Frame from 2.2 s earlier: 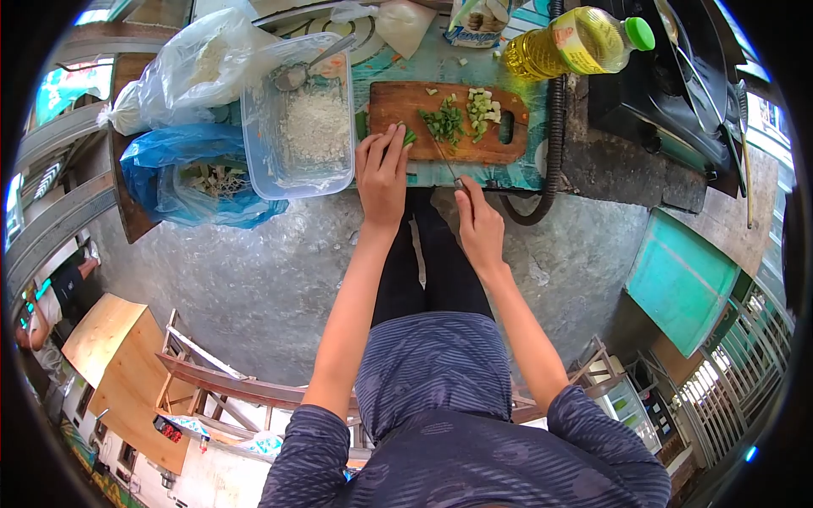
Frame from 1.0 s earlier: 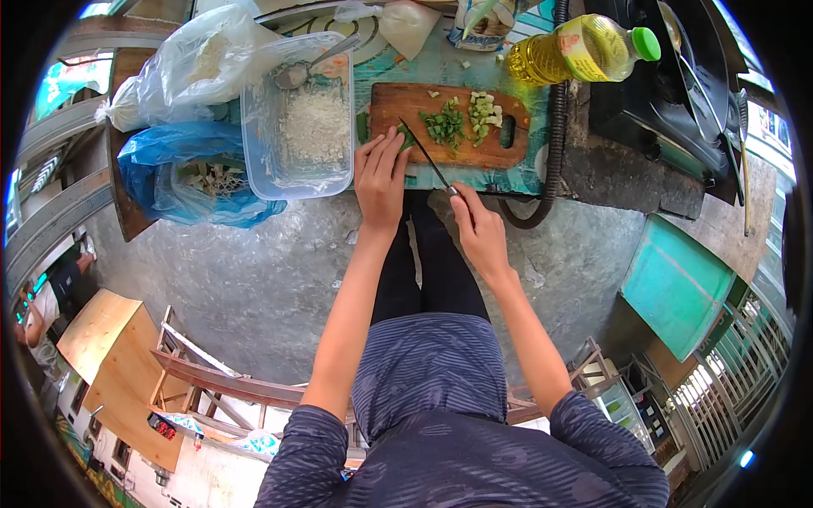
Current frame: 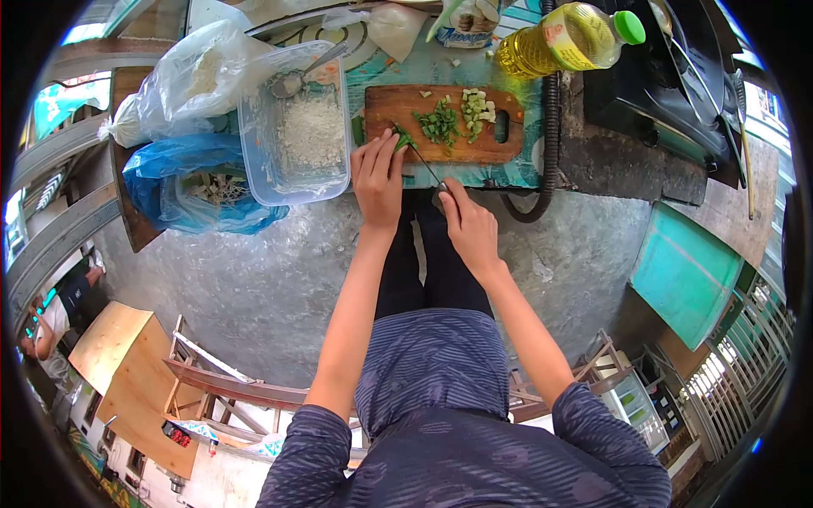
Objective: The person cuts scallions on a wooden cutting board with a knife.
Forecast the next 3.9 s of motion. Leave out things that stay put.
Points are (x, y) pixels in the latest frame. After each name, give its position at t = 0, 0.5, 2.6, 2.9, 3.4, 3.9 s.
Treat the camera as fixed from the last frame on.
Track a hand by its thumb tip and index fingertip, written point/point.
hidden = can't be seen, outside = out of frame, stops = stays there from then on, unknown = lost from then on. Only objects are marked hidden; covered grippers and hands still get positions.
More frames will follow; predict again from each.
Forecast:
small kitchen knife: (426, 165) (423, 164) (420, 153) (419, 148) (416, 152) (416, 155)

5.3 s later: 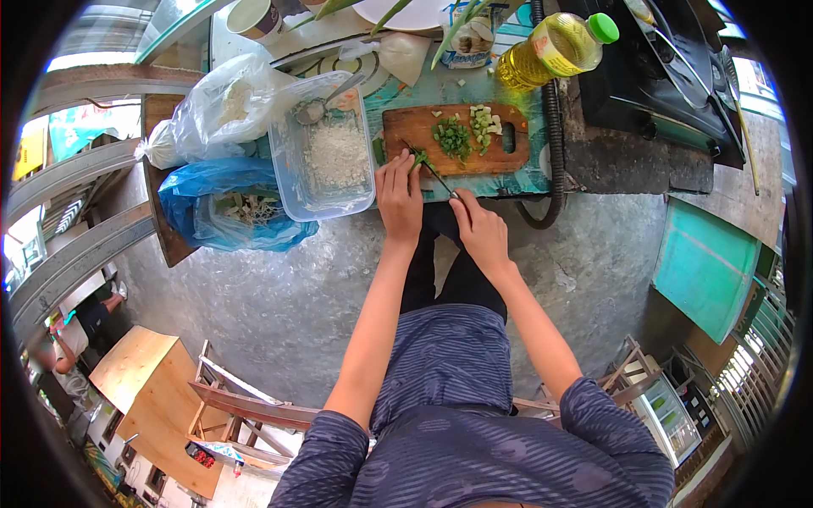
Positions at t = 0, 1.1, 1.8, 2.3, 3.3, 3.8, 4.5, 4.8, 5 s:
small kitchen knife: (434, 174) (448, 163) (431, 175) stops

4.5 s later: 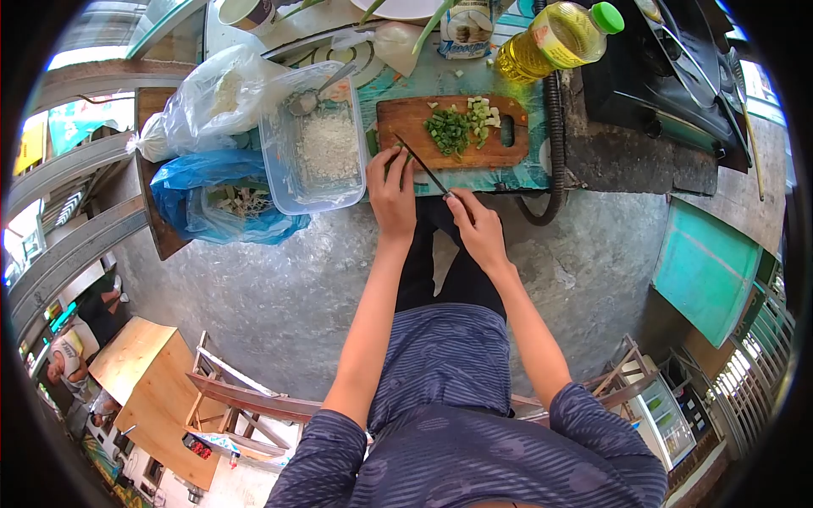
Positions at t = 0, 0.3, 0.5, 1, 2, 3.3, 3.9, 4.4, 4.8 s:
small kitchen knife: (427, 170) (427, 170) (426, 168) (430, 163) (430, 165) (442, 158) (431, 163) (436, 157) (438, 158)
left hand: (410, 164)/(405, 151) (408, 165)/(402, 149) (405, 165)/(398, 149) (408, 166)/(401, 149) (415, 173)/(379, 148) (422, 168)/(416, 156) (411, 173)/(385, 151) (409, 171)/(379, 153) (426, 178)/(409, 167)
right hand: (451, 200)/(449, 194) (451, 198)/(449, 194) (449, 198)/(449, 193) (450, 195)/(448, 192) (451, 193)/(453, 187) (462, 191)/(463, 185) (451, 195)/(450, 190) stops

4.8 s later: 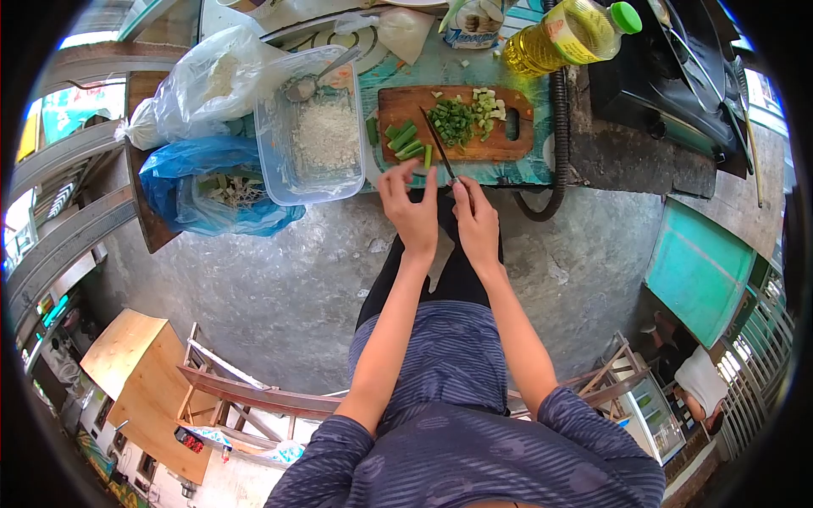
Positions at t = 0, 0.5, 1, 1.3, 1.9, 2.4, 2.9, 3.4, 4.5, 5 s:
left hand: (429, 170)/(411, 158) (421, 164)/(416, 157) (413, 163)/(388, 147) (414, 154)/(387, 137) (427, 149)/(399, 124) (425, 151)/(408, 131) (422, 149)/(407, 130) (422, 152)/(406, 130) (420, 148)/(405, 129) (415, 151)/(402, 131)

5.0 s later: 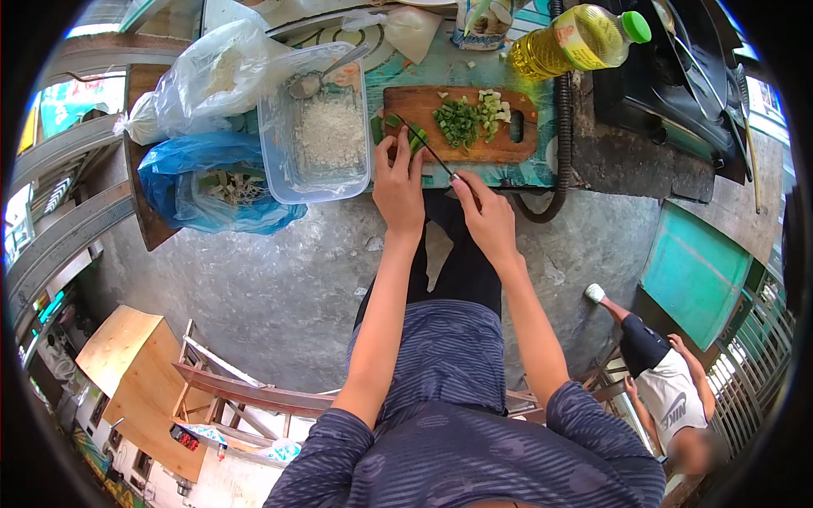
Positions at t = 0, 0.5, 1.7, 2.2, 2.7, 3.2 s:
small kitchen knife: (431, 151) (433, 152) (450, 160) (441, 160) stops

